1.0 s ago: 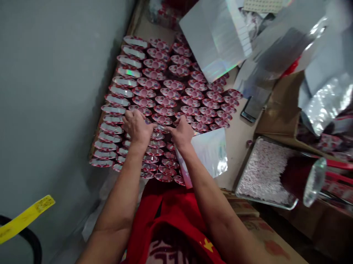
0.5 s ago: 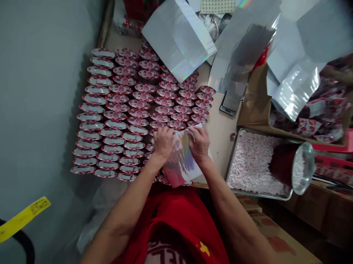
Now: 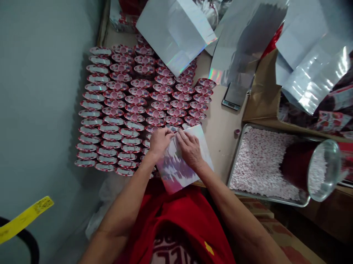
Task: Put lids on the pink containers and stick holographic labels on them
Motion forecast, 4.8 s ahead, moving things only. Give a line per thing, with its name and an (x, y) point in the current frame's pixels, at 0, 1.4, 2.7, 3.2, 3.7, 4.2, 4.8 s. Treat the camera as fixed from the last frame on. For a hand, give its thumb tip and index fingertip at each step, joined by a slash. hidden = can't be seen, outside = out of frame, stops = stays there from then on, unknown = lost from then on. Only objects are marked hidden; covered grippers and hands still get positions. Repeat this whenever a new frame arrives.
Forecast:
holographic label sheet: (184, 160) (182, 164) (183, 166) (180, 168) (175, 170) stops
left hand: (172, 134)/(174, 136) (172, 148)/(172, 149) (174, 146)/(176, 146) (179, 148)/(176, 146) (176, 143)/(173, 140) (174, 142)/(174, 143) (166, 147)/(164, 147)
right hand: (181, 144)/(175, 134) (182, 158)/(179, 153) (203, 140)/(201, 142) (190, 138)/(193, 140) (185, 146)/(181, 135) (179, 145)/(178, 139) (170, 153)/(176, 141)

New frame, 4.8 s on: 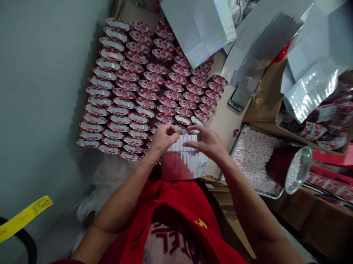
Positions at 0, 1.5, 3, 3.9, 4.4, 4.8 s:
small holographic label: hidden (169, 125) (163, 116) (163, 116) hidden hidden
small holographic label: hidden hidden hidden (172, 125) (168, 117) (166, 111)
left hand: (179, 135)/(176, 135) (164, 122)/(162, 124) (167, 127)/(165, 130) (170, 123)/(169, 129) (162, 113)/(161, 116) (160, 107)/(158, 109)

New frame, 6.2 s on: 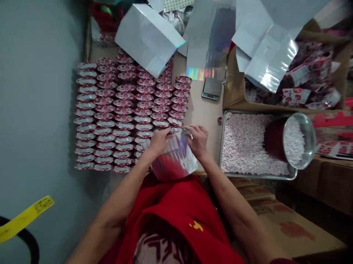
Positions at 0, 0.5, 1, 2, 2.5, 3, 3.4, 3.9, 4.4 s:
holographic label sheet: (174, 155) (172, 156) (167, 157) (171, 160) stops
small holographic label: hidden hidden hidden (173, 126) (177, 114) (177, 114) (175, 113) hidden hidden
small holographic label: hidden hidden hidden hidden hidden hidden hidden (173, 115) (161, 117)
left hand: (171, 136)/(173, 137) (169, 137)/(170, 138) (166, 137)/(168, 137) (167, 121)/(168, 126) (172, 111)/(172, 113) (173, 113)/(170, 112) (171, 114)/(169, 116) (165, 123)/(164, 127) (153, 116)/(152, 118)
right hand: (186, 134)/(184, 129) (179, 145)/(175, 141) (176, 145)/(175, 146) (178, 123)/(180, 126) (183, 114)/(183, 117) (182, 115)/(184, 118) (181, 110)/(190, 113) (169, 113)/(179, 115) (165, 115)/(169, 111)

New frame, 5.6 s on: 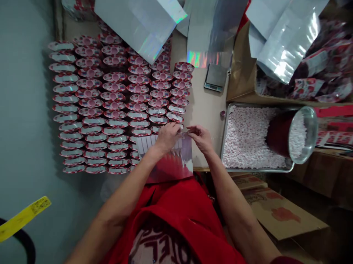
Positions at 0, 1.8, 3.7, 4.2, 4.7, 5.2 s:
small holographic label: hidden (184, 124) (175, 109) (160, 106) stops
left hand: (180, 136)/(181, 132) (182, 116)/(178, 121) (177, 109)/(175, 113) (150, 104)/(148, 106) (150, 104)/(149, 104) (150, 98)/(139, 95)

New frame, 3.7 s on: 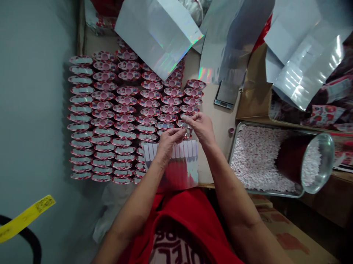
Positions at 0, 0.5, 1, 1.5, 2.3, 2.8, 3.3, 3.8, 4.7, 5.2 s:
holographic label sheet: (174, 165) (174, 165) (174, 165) (174, 165) (172, 168) (180, 171) (181, 168) (183, 174) (178, 153) (179, 153)
small holographic label: (185, 126) (169, 120) (169, 119) (168, 118) (166, 126) stops
left hand: (187, 130)/(184, 131) (160, 119)/(158, 120) (160, 118)/(159, 119) (160, 112)/(150, 110) (157, 163)/(144, 151) (164, 174)/(159, 165) (170, 177)/(166, 163) (166, 161)/(167, 160) (151, 145)/(152, 145) (149, 147)/(152, 147)
right hand: (182, 116)/(192, 122) (176, 118)/(180, 112) (178, 116)/(179, 110) (171, 112)/(180, 107) (197, 164)/(200, 155) (200, 171)/(198, 157) (199, 169)/(197, 159) (188, 163)/(184, 155) (186, 132)/(186, 131) (150, 153)/(145, 144)

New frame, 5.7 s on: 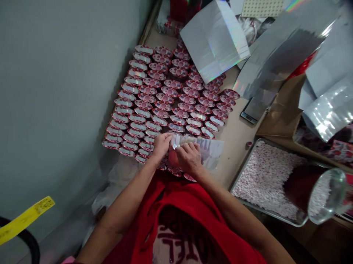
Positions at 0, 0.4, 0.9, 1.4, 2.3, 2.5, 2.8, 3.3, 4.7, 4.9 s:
small holographic label: hidden (177, 121) (182, 114) (186, 107) stops
small holographic label: hidden hidden hidden hidden (186, 117) (182, 115) (181, 113) stops
left hand: (172, 137)/(175, 137) (168, 119)/(171, 123) (179, 110)/(177, 113) (180, 105)/(179, 107) (182, 112)/(181, 119) (179, 114)/(177, 118) (175, 111)/(173, 112) (175, 109)/(170, 107) (169, 142)/(172, 143) (168, 143)/(172, 144)
right hand: (178, 152)/(176, 152) (185, 119)/(186, 125) (186, 112)/(188, 117) (193, 106)/(192, 110) (189, 106)/(198, 109) (185, 109)/(194, 111) (186, 113)/(194, 112) (185, 113)/(195, 109) (178, 151)/(178, 152) (179, 153)/(176, 154)

